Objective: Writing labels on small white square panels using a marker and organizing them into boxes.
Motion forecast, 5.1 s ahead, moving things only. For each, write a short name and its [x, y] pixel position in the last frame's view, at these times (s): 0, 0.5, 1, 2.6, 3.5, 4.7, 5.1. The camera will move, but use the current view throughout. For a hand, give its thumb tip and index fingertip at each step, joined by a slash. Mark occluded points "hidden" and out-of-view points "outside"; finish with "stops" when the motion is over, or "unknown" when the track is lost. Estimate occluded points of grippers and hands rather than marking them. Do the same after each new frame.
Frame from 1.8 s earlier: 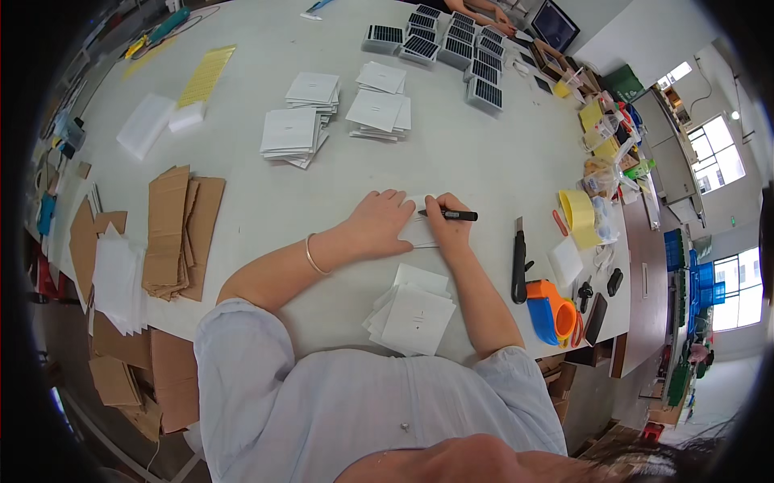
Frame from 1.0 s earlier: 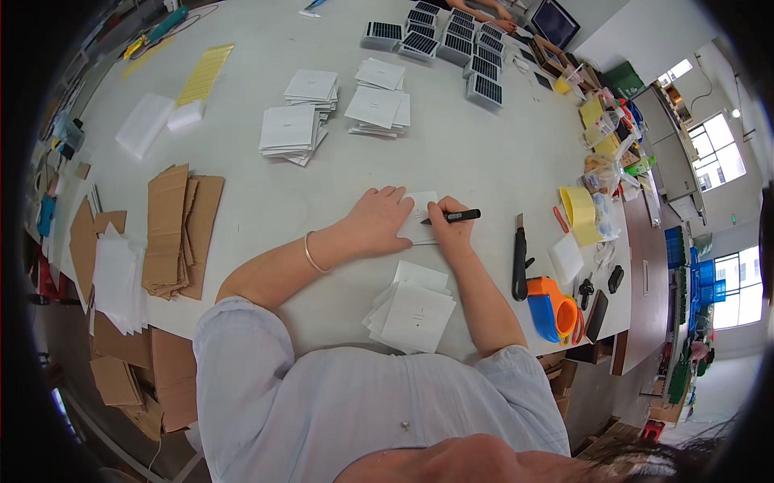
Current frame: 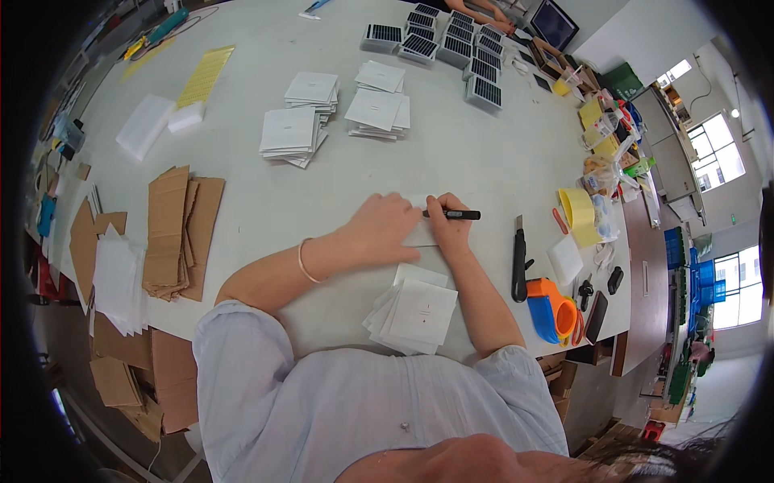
white square panel: hidden hidden hidden hidden [413, 218] [413, 218] [428, 300]
left hand: [411, 266]/[407, 232] [404, 248]/[404, 213] [403, 247]/[402, 215] [403, 245]/[403, 213] [412, 304]/[408, 269] [403, 241]/[402, 213] [406, 320]/[411, 278]
right hand: [427, 198]/[433, 212] [428, 206]/[435, 219] [427, 208]/[433, 221] [423, 210]/[431, 222] [425, 200]/[431, 213] [424, 210]/[432, 223] [447, 194]/[447, 209]

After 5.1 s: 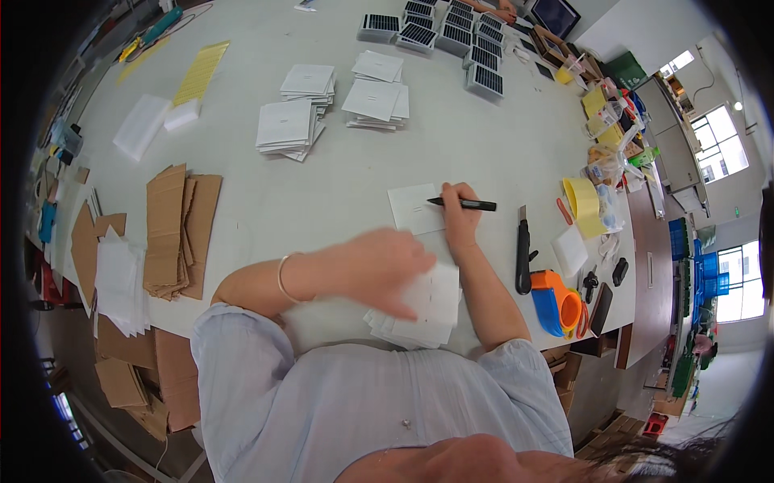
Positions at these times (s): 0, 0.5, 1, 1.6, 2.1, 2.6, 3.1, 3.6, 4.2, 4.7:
black marker pen: [463, 203] [445, 204] [448, 209] [473, 207] [476, 213] [448, 211] [476, 207] [460, 207] [507, 253] [507, 253]
white square panel: [415, 209] [415, 209] [415, 209] [416, 210] [410, 205] [412, 206] [414, 207] [416, 316] [420, 294] [424, 276]
thick stack of small solar panels: [417, 315] [417, 315] [417, 315] [417, 315] [417, 315] [417, 315] [417, 315] [420, 312] [417, 298] [420, 289]
left hand: [407, 314]/[413, 271] [407, 239]/[402, 209] [403, 235]/[400, 206] [402, 231]/[400, 203] [394, 229]/[392, 201] unknown
right hand: [448, 185]/[449, 200] [423, 190]/[430, 202] [425, 199]/[433, 212] [454, 186]/[454, 202] [449, 186]/[447, 200] [417, 196]/[423, 207] [452, 181]/[450, 196] [433, 195]/[437, 184] [447, 244]/[440, 231] [429, 249]/[420, 242]

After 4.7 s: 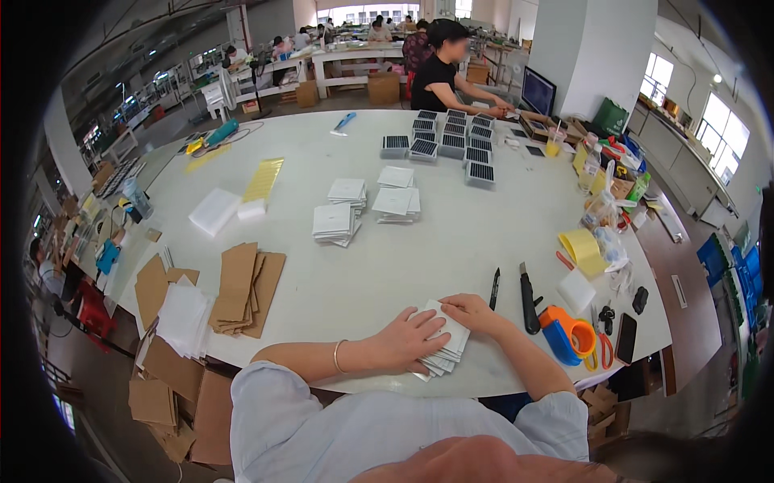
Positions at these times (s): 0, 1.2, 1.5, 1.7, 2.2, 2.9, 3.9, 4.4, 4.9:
thick stack of small solar panels: [440, 339] [460, 302] [461, 299] [454, 297] [448, 286] [449, 286] [444, 289] stops
left hand: [424, 373]/[446, 337] [454, 308]/[457, 284] [449, 308]/[457, 277] [437, 306]/[436, 256] [441, 303]/[432, 275] [441, 305]/[434, 276] [438, 314]/[431, 255] stops
right hand: [445, 307]/[440, 305] [485, 276]/[469, 272] [468, 296]/[474, 275] [467, 297]/[474, 276] [443, 323]/[453, 289] [434, 372]/[429, 328] [439, 303]/[476, 262] [461, 280]/[469, 260] [464, 272]/[465, 271]

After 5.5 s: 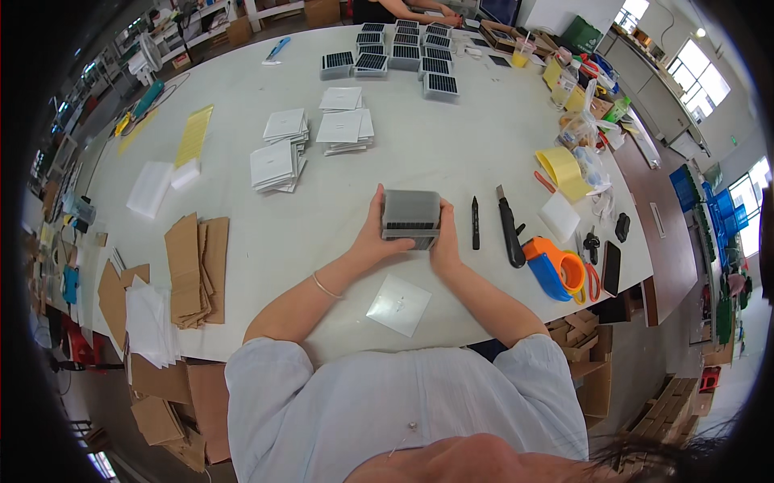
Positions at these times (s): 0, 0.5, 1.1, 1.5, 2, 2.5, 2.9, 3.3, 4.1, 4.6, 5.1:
thick stack of small solar panels: [410, 217] [403, 233] [397, 237] [398, 238] [394, 239] [396, 240] [402, 237] stops
left hand: [412, 244]/[378, 183] [396, 256]/[403, 183] [403, 236]/[402, 201] [405, 231]/[400, 203] [400, 233]/[394, 205] [400, 232]/[394, 208] [397, 227]/[396, 201] stops
right hand: [448, 205]/[427, 199] [435, 237]/[427, 226] [413, 241]/[419, 237] [405, 233]/[414, 226] [405, 235]/[415, 228] [408, 235]/[416, 226] [410, 234]/[410, 215] [401, 242]/[412, 221] [398, 248]/[408, 220] [403, 243]/[406, 217] [393, 255]/[397, 221]

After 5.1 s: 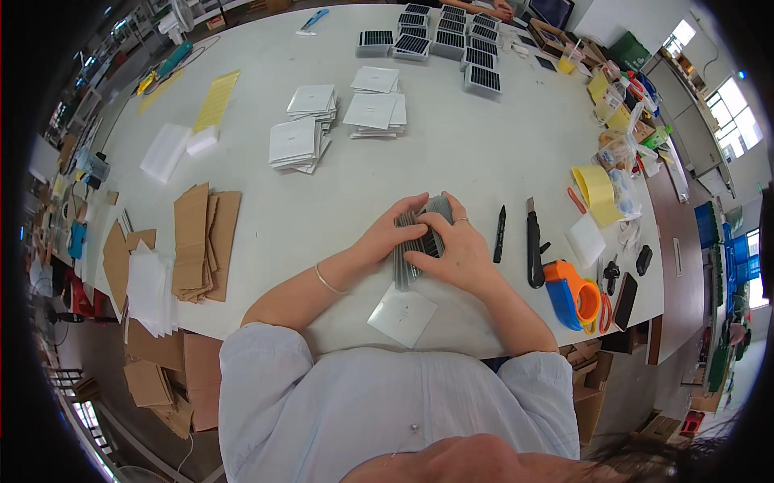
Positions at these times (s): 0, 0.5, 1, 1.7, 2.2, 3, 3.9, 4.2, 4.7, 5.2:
thick stack of small solar panels: [423, 237] [422, 237] [424, 233] [428, 234] [433, 237] [449, 225] [571, 429] [561, 425] [554, 418] [556, 419]
left hand: [423, 225]/[426, 197] [423, 230]/[429, 199] [408, 241]/[415, 210] [395, 242]/[412, 198] [406, 244]/[440, 184] [430, 247]/[439, 197] [462, 350]/[513, 337] [458, 344]/[511, 337] unknown

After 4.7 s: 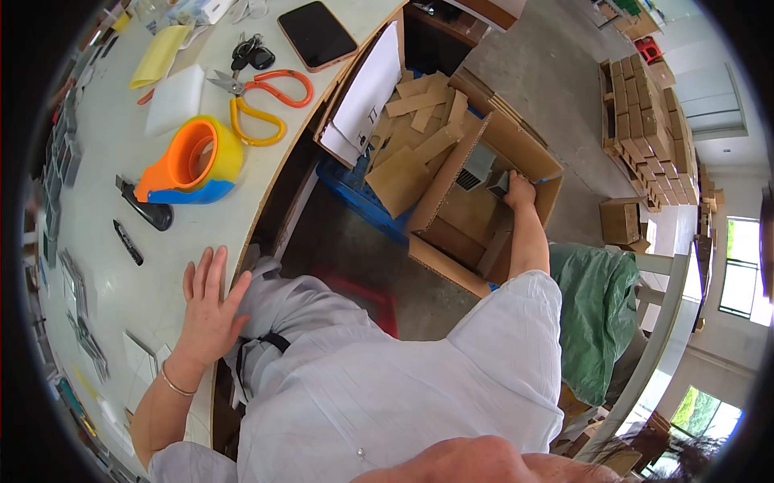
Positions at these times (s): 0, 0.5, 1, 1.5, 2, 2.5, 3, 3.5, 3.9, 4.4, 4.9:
right hand: [509, 195]/[512, 178] [517, 188]/[521, 175] [517, 188]/[524, 178] [485, 172]/[490, 171] [496, 163]/[484, 158] [504, 169]/[492, 164] [447, 202]/[446, 205] [435, 173]/[427, 176] [441, 178]/[435, 181] [461, 174]/[456, 183] [423, 100]/[416, 90]

